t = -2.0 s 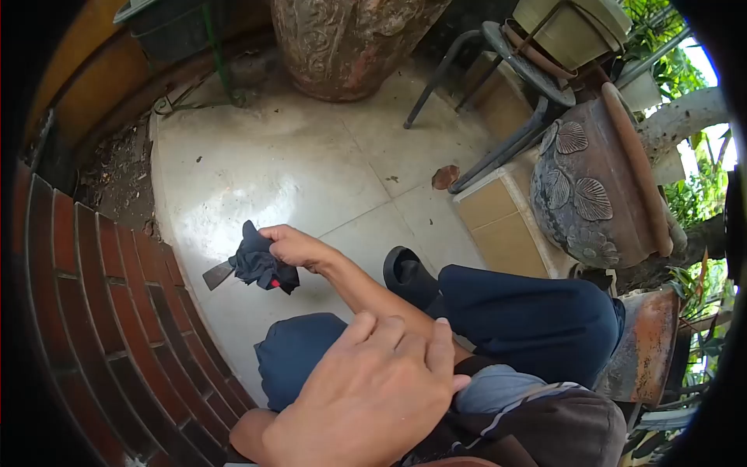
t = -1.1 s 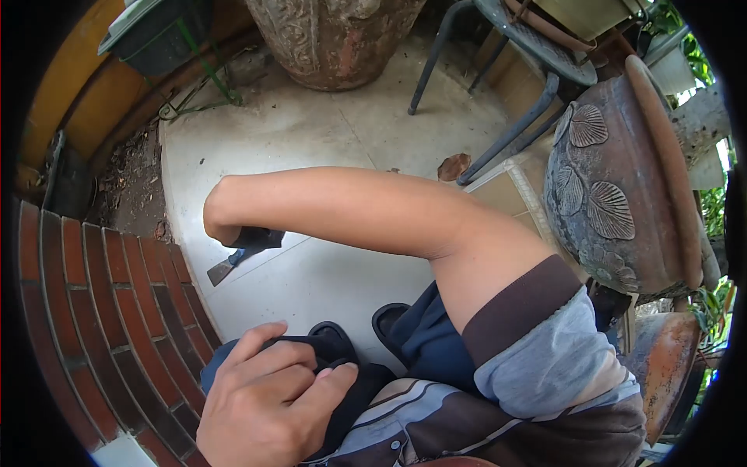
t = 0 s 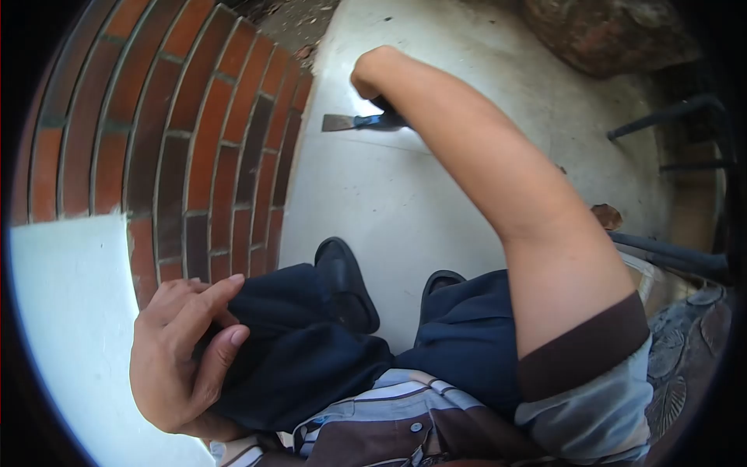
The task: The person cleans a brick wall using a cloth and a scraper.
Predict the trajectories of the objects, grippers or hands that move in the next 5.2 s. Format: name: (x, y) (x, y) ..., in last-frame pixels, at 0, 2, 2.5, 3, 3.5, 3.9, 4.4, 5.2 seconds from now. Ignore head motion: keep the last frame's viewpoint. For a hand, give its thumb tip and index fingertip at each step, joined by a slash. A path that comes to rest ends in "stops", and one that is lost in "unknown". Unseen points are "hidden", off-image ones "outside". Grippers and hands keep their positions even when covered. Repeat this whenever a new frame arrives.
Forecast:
dark navy cloth: (391, 114) (293, 101) (278, 221) (207, 199) (163, 174) (198, 232) (182, 271) (137, 167)
left hand: (242, 334)/(231, 281) (203, 358)/(195, 328) (210, 360)/(200, 329) (215, 348)/(206, 327) (216, 343)/(210, 325) (212, 341)/(208, 322) (212, 344)/(207, 325) (210, 353)/(204, 335)
right hand: (371, 92)/(371, 94) (272, 108)/(266, 111) (280, 244)/(275, 224) (224, 241)/(200, 217) (188, 215)/(162, 190) (212, 260)/(186, 251) (199, 292)/(174, 281) (164, 210)/(134, 194)

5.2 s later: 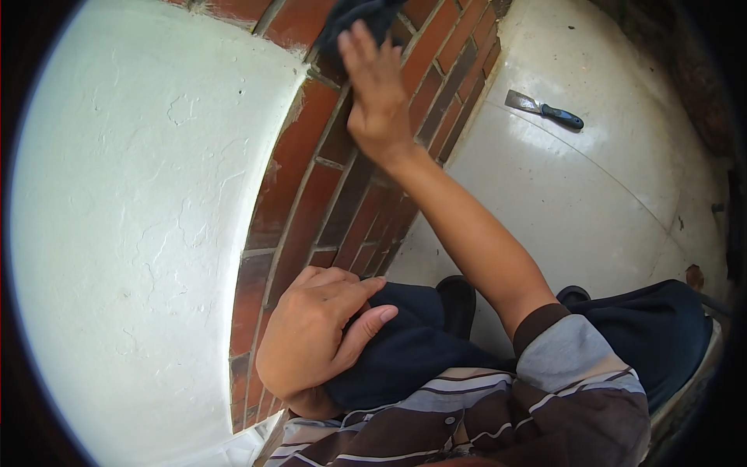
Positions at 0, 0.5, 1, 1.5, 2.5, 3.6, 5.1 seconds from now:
dark navy cloth: (356, 21) (383, 108) (414, 174) (452, 150) (407, 230) (408, 220) (429, 82)
left hand: (390, 313)/(381, 283) (392, 310)/(382, 280) (398, 303)/(389, 275) (391, 301)/(383, 274) (403, 308)/(397, 279) (404, 309)/(396, 278) (391, 321)/(381, 289)
right hand: (358, 95)/(337, 48) (380, 162)/(370, 129) (395, 204)/(404, 178) (431, 177)/(446, 153) (423, 209)/(423, 210) (398, 223)/(404, 214) (435, 79)/(442, 73)

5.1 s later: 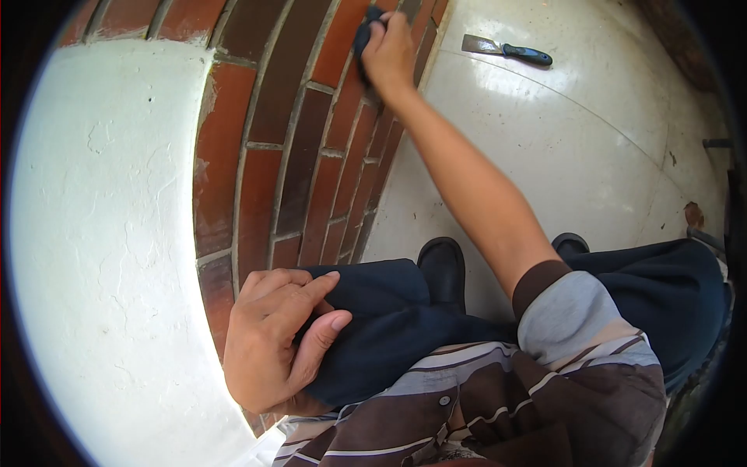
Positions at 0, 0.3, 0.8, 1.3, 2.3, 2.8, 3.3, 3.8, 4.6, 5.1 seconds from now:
dark navy cloth: (366, 37) (327, 138) (306, 75) (294, 7) (244, 26) (236, 84) (227, 41) (341, 23) (425, 29) (380, 150)
left hand: (349, 313)/(333, 277) (357, 308)/(341, 271) (348, 311)/(333, 273) (347, 319)/(330, 280) (351, 322)/(331, 284) (357, 306)/(343, 266) (369, 280)/(353, 244) (350, 281)/(335, 254) (345, 298)/(330, 262) (341, 309)/(327, 264)
right hand: (372, 32)/(380, 24) (321, 154)/(322, 141) (302, 98)/(304, 83) (287, 17)/(293, 5) (264, 32)/(258, 17) (272, 90)/(230, 72) (253, 74)/(213, 51) outside (417, 44)/(425, 26) (381, 158)/(390, 137)

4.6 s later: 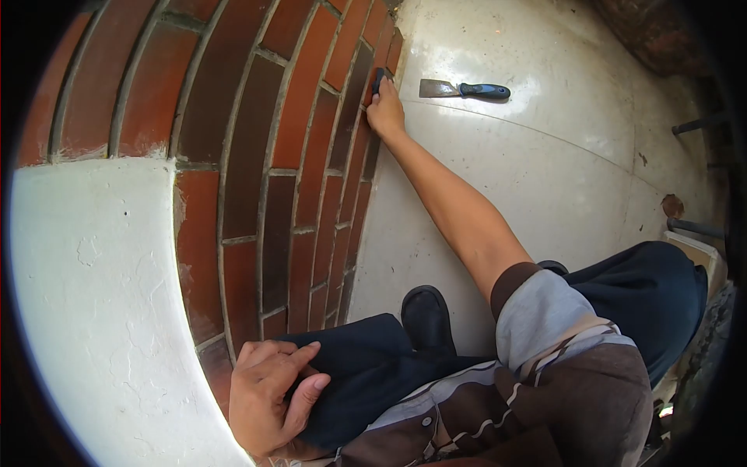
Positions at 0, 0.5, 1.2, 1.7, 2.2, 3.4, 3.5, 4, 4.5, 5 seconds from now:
dark navy cloth: (381, 82) (351, 213) (345, 258) (354, 259) (277, 249) (199, 276) (192, 190) (208, 137) (213, 116) (288, 132)
left hand: (331, 376)/(314, 347) (330, 385)/(312, 350) (278, 355)/(256, 311) (261, 346)/(242, 307) (257, 357)/(234, 316) (239, 383)/(228, 365) (235, 387)/(220, 366) (235, 387)/(217, 369) (218, 376)/(207, 364) (214, 376)/(207, 364)
right hand: (374, 99)/(381, 79) (353, 221)/(358, 198) (355, 246)/(349, 231) (346, 272)/(353, 249) (301, 288)/(271, 278) (227, 291)/(191, 296) (216, 242)/(173, 228) (214, 190)/(183, 150) (213, 185)/(180, 151) (290, 176)/(273, 145)

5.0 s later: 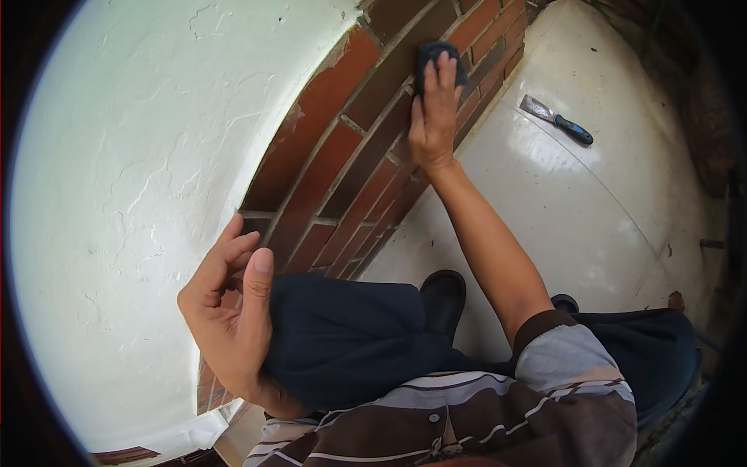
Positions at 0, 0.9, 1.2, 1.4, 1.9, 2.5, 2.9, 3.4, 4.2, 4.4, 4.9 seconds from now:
dark navy cloth: (439, 67) (424, 174) (441, 150) (457, 132) (389, 232) (360, 205) (422, 187) (442, 137) (459, 125) (406, 184) (471, 107)
left hand: (258, 247)/(249, 233) (265, 241)/(259, 222) (273, 250)/(267, 226) (272, 250)/(265, 225) (289, 243)/(286, 212) (291, 240)/(292, 210) (304, 257)/(289, 226) (316, 246)/(298, 218) (344, 241)/(333, 212) (386, 240)/(367, 205) (407, 242)/(378, 199)
right hand: (416, 104)/(422, 68) (402, 193)/(423, 173) (432, 162)/(449, 141) (437, 158)/(457, 135) (388, 216)/(386, 221) (356, 243)/(355, 224) (412, 199)/(419, 184) (434, 158)/(439, 142) (451, 139)/(459, 128) (402, 193)/(409, 178) (491, 115)/(485, 80)

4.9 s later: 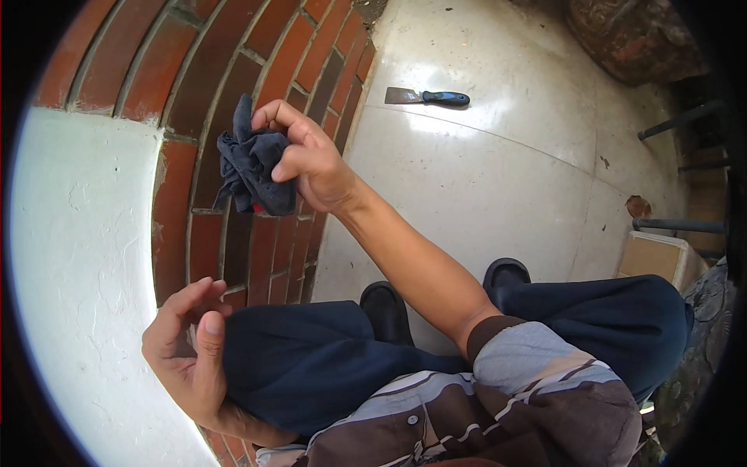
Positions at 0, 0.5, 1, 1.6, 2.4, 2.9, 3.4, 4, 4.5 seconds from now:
dark navy cloth: (253, 166) (331, 197) (336, 239) (407, 227) (536, 204) (523, 222) (455, 263) (432, 209) hidden
left hand: (214, 307)/(203, 279) (203, 344)/(260, 314) (360, 314)/(391, 336) (480, 286)/(477, 297) (479, 278)/(470, 289) (458, 306)/(446, 306) (443, 290)/(433, 291) (413, 307)/(405, 309) (403, 353)/(399, 353)
right hand: (272, 163)/(259, 133) (314, 198)/(307, 180) (319, 229)/(307, 223) (394, 216)/(391, 202) (485, 242)/(482, 238) (475, 254)/(469, 245) (442, 254)/(432, 243) (391, 291)/(379, 280) (367, 330)/(354, 322)

